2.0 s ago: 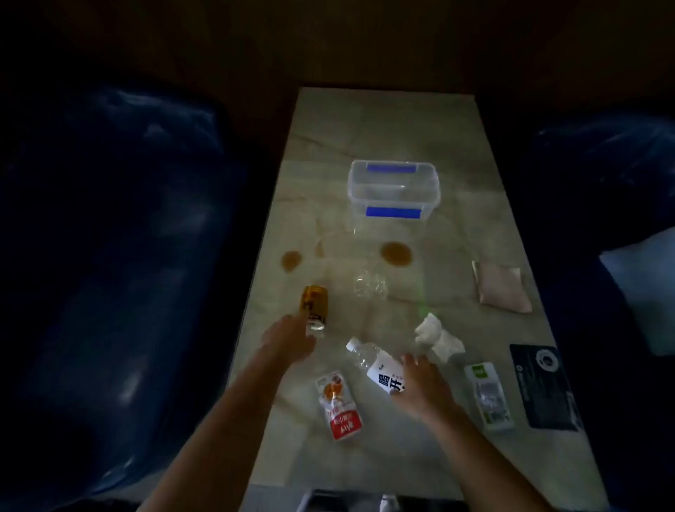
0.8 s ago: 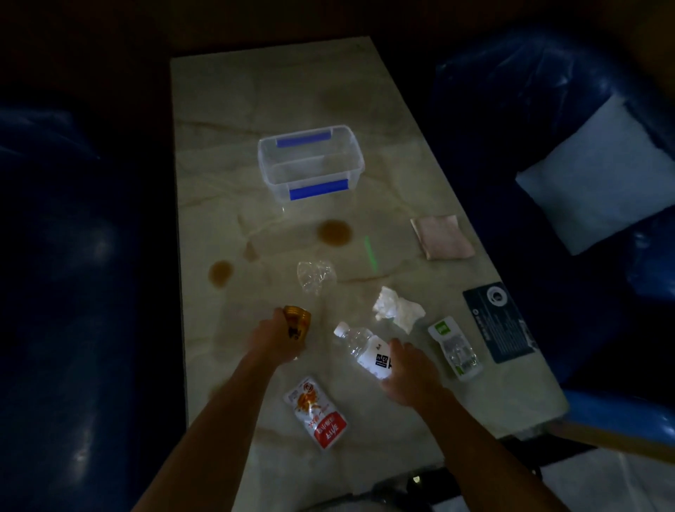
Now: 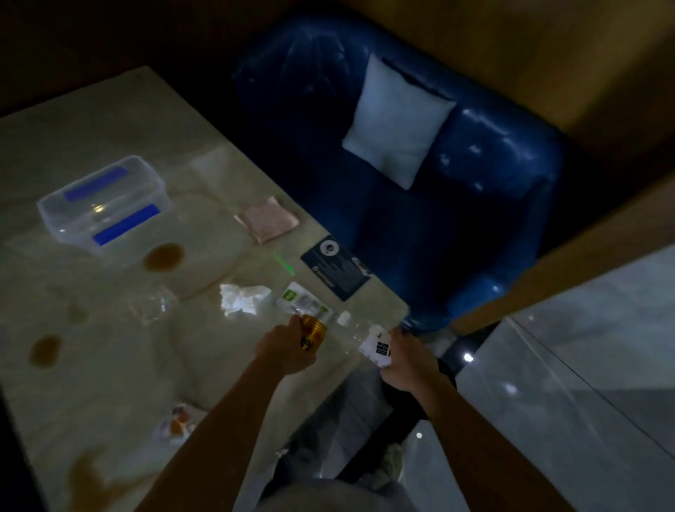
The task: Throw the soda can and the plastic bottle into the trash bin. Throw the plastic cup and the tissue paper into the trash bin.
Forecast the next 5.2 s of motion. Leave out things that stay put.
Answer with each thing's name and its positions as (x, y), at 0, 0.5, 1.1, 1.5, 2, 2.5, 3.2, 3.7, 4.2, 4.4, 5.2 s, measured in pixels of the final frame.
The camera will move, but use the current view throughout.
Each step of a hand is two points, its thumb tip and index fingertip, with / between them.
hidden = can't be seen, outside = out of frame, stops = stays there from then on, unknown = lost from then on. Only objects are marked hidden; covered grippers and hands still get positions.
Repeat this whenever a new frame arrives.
gold soda can: (310, 333) (430, 364) (438, 375) (420, 376) hidden hidden hidden hidden hidden hidden hidden
clear plastic bottle with white label: (374, 342) (492, 389) (475, 399) (445, 393) (440, 396) (420, 380) (420, 380) hidden hidden hidden hidden
crumpled white tissue: (244, 299) (244, 299) (244, 299) (244, 299) (244, 299) (244, 299) (244, 299) (244, 299) (244, 299) (244, 299) (228, 299)
left hand: (316, 356)/(297, 317) (432, 385)/(416, 341) (436, 391)/(432, 360) (419, 389)/(415, 360) (419, 386)/(416, 374) (421, 377)/(418, 370) (433, 391)/(422, 382) (383, 396)/(365, 380) (223, 406)/(210, 392) (178, 402)/(168, 390) (161, 330)/(152, 328)
right hand: (376, 370)/(390, 335) (490, 418)/(505, 391) (465, 417)/(483, 411) (431, 402)/(449, 407) (427, 398)/(442, 409) (427, 383)/(442, 390) (447, 406)/(455, 405) (411, 387)/(416, 367) (293, 366)/(312, 352) (252, 357)/(272, 353) (225, 308)/(226, 299)

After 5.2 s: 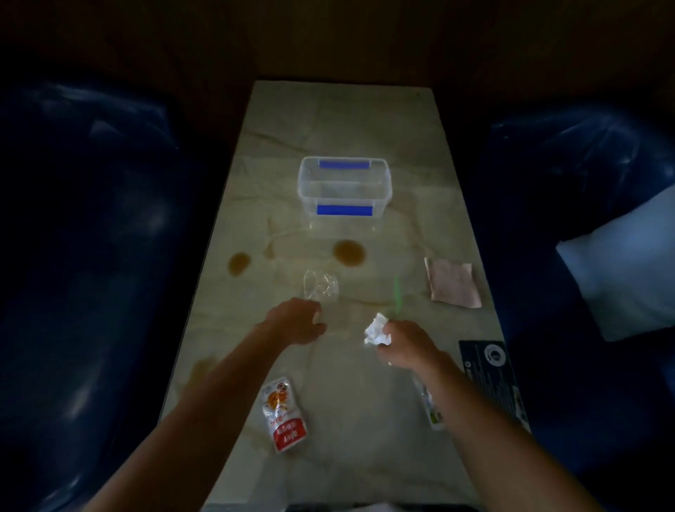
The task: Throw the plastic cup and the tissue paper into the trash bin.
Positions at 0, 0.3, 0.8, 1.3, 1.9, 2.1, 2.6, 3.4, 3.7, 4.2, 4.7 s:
clear plastic cup: (321, 286) (321, 286) (333, 287) (335, 297) (356, 371) (380, 403) outside outside outside outside outside
crumpled white tissue: (378, 330) (373, 335) (377, 341) (384, 332) (398, 386) (428, 422) outside outside outside outside hidden
left hand: (326, 325)/(318, 314) (329, 302)/(325, 283) (323, 301)/(331, 275) (330, 314)/(331, 280) (350, 391)/(369, 345) (369, 429)/(394, 378) outside outside outside outside outside
right hand: (381, 348)/(383, 337) (382, 343)/(378, 325) (386, 339)/(379, 323) (389, 330)/(386, 321) (397, 392)/(405, 393) (426, 439)/(433, 426) outside outside outside outside outside

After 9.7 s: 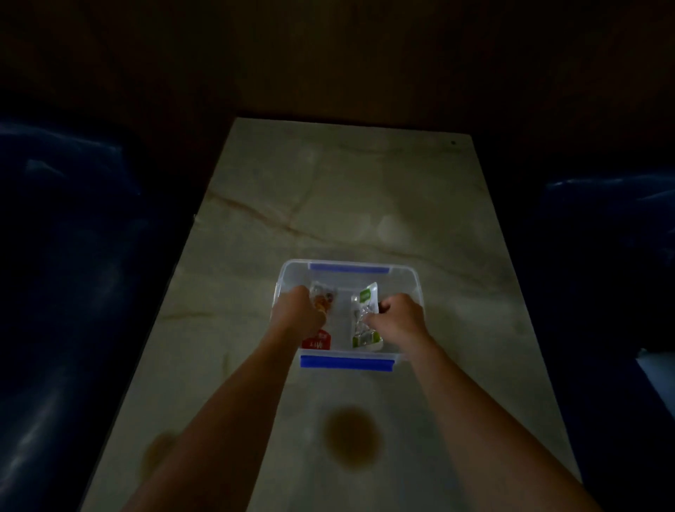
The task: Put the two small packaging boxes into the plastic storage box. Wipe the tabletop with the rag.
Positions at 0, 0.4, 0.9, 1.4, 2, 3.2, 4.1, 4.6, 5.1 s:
red and white snack packet: (320, 317) (327, 307) (310, 304) (306, 311) stops
green and white snack packet: (366, 317) (361, 319) (387, 307) stops
pink folded rag: outside outside outside outside outside (442, 456) (377, 428) (405, 453) (364, 511)
left hand: (318, 310)/(312, 303) (333, 328)/(334, 320) (328, 328)/(320, 335) (339, 328)/(324, 339) (319, 471)/(307, 449) outside/(293, 499) outside/(287, 500) outside/(286, 500) outside/(277, 499)
right hand: (365, 318)/(371, 325) (354, 323)/(354, 325) (370, 328)/(374, 331) (364, 333)/(374, 338) (423, 450)/(430, 445) (424, 454)/(430, 415) (353, 425)/(351, 383) (385, 453)/(377, 410) outside/(327, 496)

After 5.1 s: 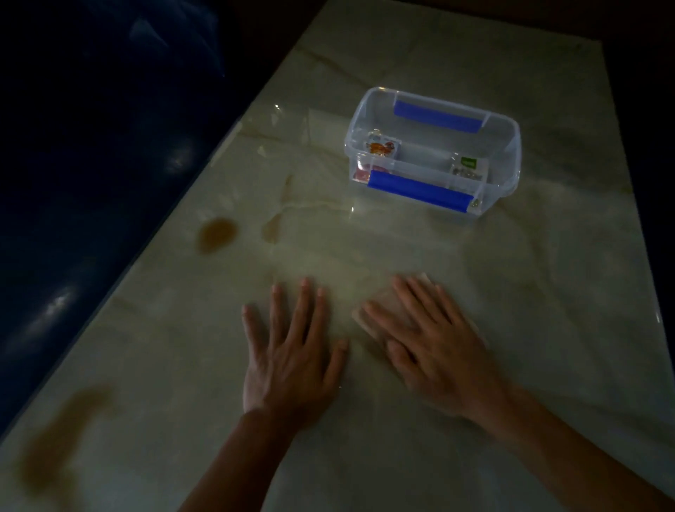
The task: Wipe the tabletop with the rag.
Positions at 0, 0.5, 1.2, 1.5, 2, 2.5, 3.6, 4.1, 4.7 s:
pink folded rag: (411, 317) (362, 322) (264, 216) (218, 245) (156, 254) (165, 269) outside outside outside
left hand: (344, 343)/(321, 290) (286, 360)/(269, 307) (272, 353)/(262, 309) (275, 359)/(260, 312) (277, 359)/(263, 316) (222, 365)/(223, 328) outside outside outside
right hand: (394, 341)/(372, 305) (348, 340)/(331, 302) (256, 225)/(255, 196) (244, 268)/(221, 243) (177, 281)/(148, 258) (202, 290)/(170, 269) (98, 469)/(50, 452) outside (71, 441)/(39, 408)

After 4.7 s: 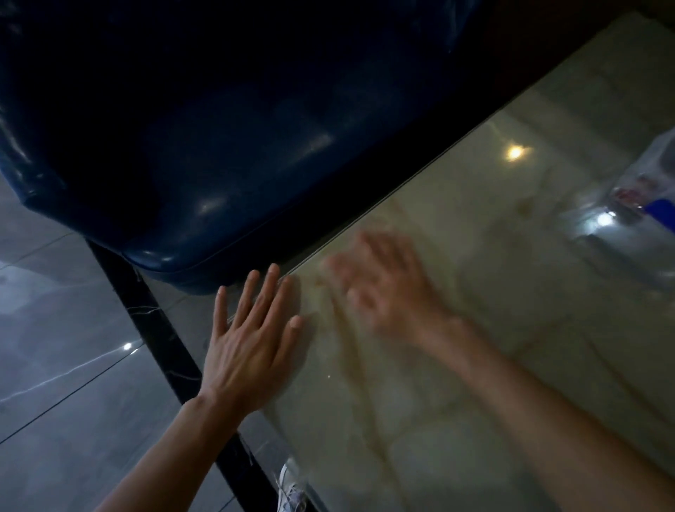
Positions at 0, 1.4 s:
pink folded rag: (369, 266) outside
left hand: (295, 319)/(284, 274) (527, 396)/(530, 344)
right hand: (355, 286)/(337, 252) outside

